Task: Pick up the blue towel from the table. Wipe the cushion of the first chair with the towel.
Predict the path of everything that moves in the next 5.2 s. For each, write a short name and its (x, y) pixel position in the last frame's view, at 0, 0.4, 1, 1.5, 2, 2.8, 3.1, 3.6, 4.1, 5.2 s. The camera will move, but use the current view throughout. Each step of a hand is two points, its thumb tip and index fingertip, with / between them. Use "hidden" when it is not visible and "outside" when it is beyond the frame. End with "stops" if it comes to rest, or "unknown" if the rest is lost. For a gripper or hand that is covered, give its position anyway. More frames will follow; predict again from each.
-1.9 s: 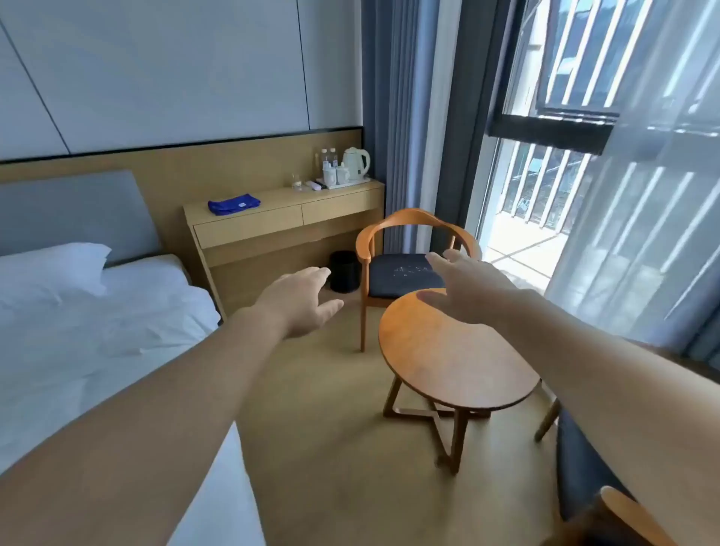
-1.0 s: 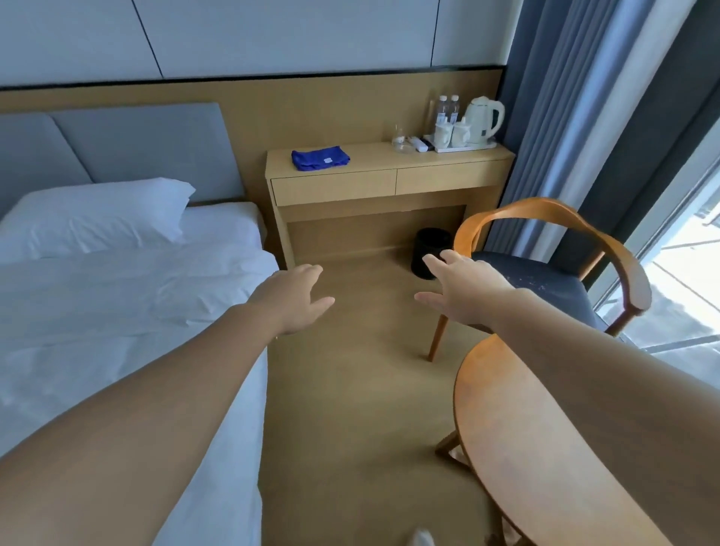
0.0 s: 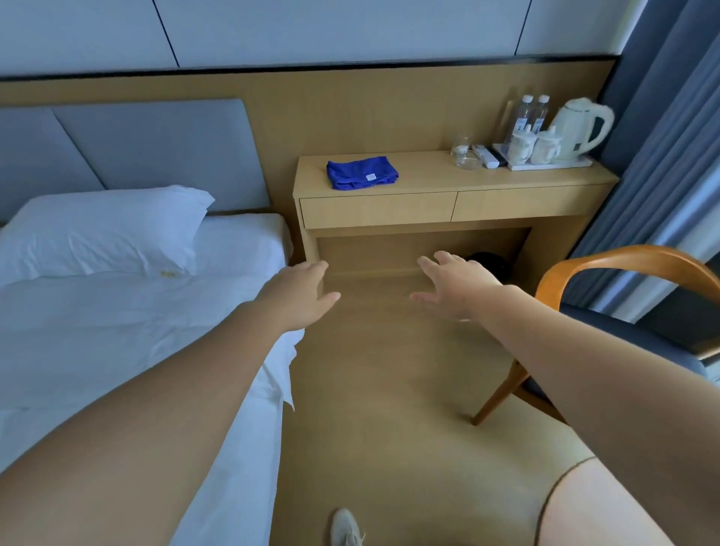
blue towel: (362, 172) (362, 172) (362, 172) (362, 172) (362, 172) (362, 172) (358, 174) (355, 155) (351, 133) (565, 218)
left hand: (339, 292)/(326, 261) (331, 234)/(324, 212) (352, 181)/(343, 166) (341, 163)/(333, 153) (329, 150)/(327, 141) (343, 169)/(341, 160) (343, 172)/(341, 165) (342, 146)/(343, 142) (339, 109)/(355, 110) (561, 191)/(588, 184)
right hand: (411, 294)/(420, 259) (390, 236)/(401, 209) (396, 176)/(400, 158) (376, 166)/(379, 152) (357, 150)/(364, 140) (360, 178)/(363, 164) (360, 179)/(363, 166) (367, 155)/(363, 140) (371, 129)/(365, 129) (591, 198)/(578, 191)

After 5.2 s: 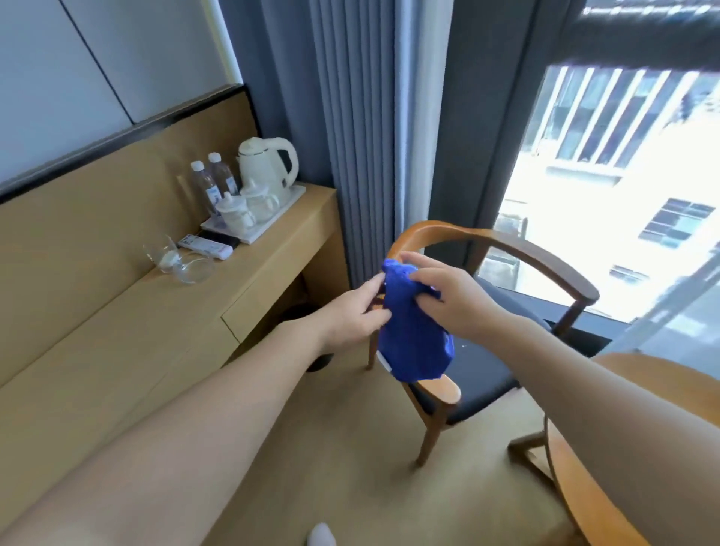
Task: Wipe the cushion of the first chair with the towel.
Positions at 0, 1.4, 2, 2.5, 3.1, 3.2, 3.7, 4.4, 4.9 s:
blue towel: (414, 324) (453, 289) (420, 287) (403, 320) (391, 308) (391, 309) (406, 360) (394, 311) (413, 367)
left hand: (400, 314)/(404, 275) (409, 280)/(409, 275) (387, 300)/(380, 289) stops
right hand: (424, 293)/(402, 290) (462, 283)/(458, 276) (428, 289)/(424, 283) (410, 322)/(412, 312) (392, 317)/(392, 297) (394, 317)/(393, 299) (416, 376)/(402, 357) (400, 327)/(393, 304) (426, 385)/(401, 371)

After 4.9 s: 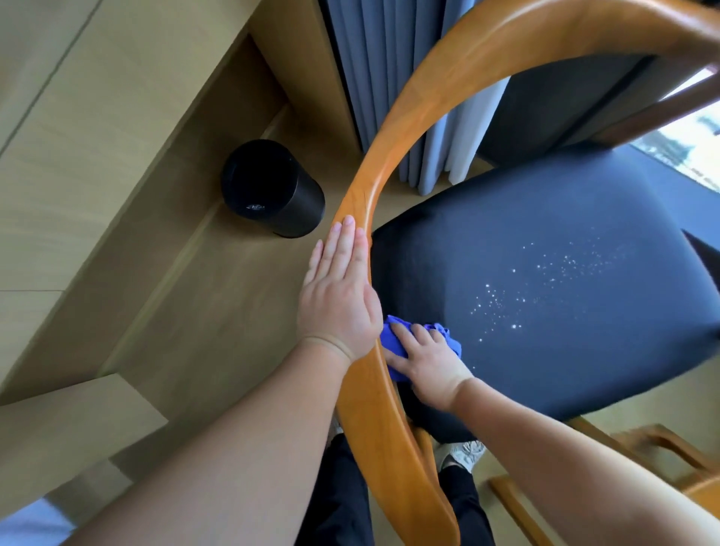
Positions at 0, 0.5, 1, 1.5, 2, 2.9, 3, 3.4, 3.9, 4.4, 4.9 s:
blue towel: (405, 341) (434, 273) (447, 229) (433, 377) (435, 361) (449, 422) (459, 415) (524, 295) (497, 365) (493, 427) (499, 325)
left hand: (366, 276)/(359, 226) (372, 307)/(357, 256) (382, 332)/(359, 278) (383, 328)/(361, 275) (382, 330)/(362, 277) (420, 360)/(429, 344) (422, 365)/(431, 350) (426, 371)/(435, 352) (424, 366)/(434, 347) (421, 365)/(429, 347) (418, 328)/(424, 321)
right hand: (417, 384)/(382, 347) (444, 313)/(436, 270) (452, 263)/(450, 216) (447, 425)/(434, 370) (455, 405)/(430, 356) (461, 473)/(445, 415) (468, 460)/(458, 405) (528, 338)/(524, 286) (497, 408)/(498, 355) (489, 469)/(495, 414) (497, 364)/(508, 310)

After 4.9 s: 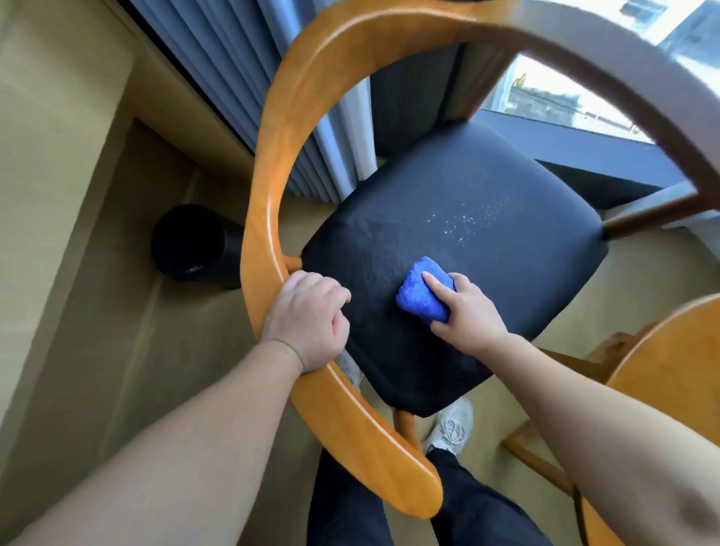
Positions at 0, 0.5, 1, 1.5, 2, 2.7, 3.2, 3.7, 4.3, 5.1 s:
blue towel: (424, 290) (361, 191) (342, 204) (428, 140) (404, 150) (384, 182) (465, 127) (408, 211) (400, 211) (517, 320)
left hand: (344, 314)/(350, 307) (301, 195)/(291, 203) (299, 199)/(288, 204) (300, 197)/(290, 202) (300, 199)/(288, 203) (299, 198)/(289, 202) (299, 198)/(289, 203) (303, 196)/(289, 201) (348, 213)/(344, 213) (370, 217)/(375, 217)
right hand: (434, 324)/(426, 275) (374, 232)/(363, 191) (361, 227)/(340, 203) (431, 144)/(436, 115) (405, 179)/(412, 135) (399, 207)/(387, 165) (469, 159)/(472, 110) (401, 247)/(408, 204) (398, 245)/(402, 207) (503, 326)/(541, 319)

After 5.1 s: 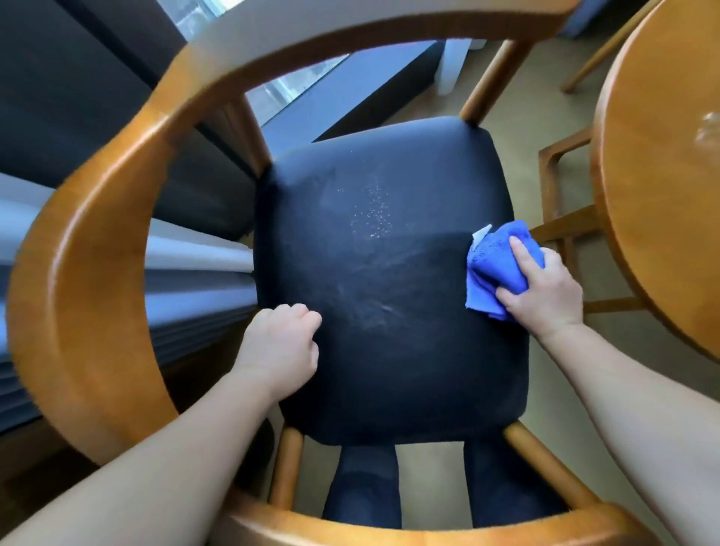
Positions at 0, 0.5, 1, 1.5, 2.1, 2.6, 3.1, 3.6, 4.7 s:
blue towel: (499, 268) (509, 267) (329, 268) (485, 243) (327, 215) (489, 201) (374, 177) (332, 169) (297, 165)
left hand: (302, 347)/(305, 341) (309, 337)/(311, 332) (275, 326)/(285, 329) (281, 315)/(291, 318) (286, 302)/(293, 305) (301, 299)/(308, 304) (287, 294)/(295, 297) (277, 279)/(286, 281) (276, 282)/(281, 283)
right hand: (498, 289)/(513, 244) (495, 283)/(536, 238) (351, 309)/(327, 257) (478, 276)/(496, 220) (352, 263)/(332, 209) (487, 229)/(506, 174) (383, 219)/(372, 156) (363, 185)/(334, 149) (327, 199)/(292, 147)

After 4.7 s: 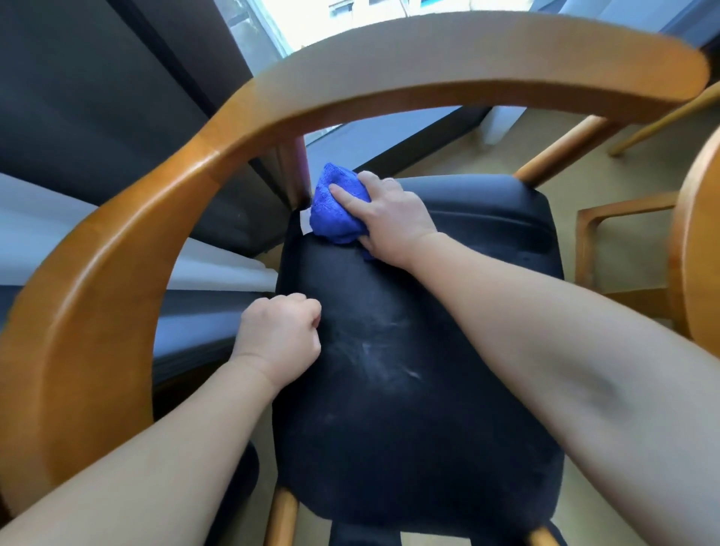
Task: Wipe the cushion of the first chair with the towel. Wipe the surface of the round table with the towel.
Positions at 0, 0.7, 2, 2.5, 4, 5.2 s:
blue towel: (338, 205) (518, 223) hidden hidden hidden outside
left hand: (299, 335)/(304, 337) (311, 339)/(318, 346) unknown
right hand: (364, 245)/(336, 186) (521, 261)/(534, 197) unknown

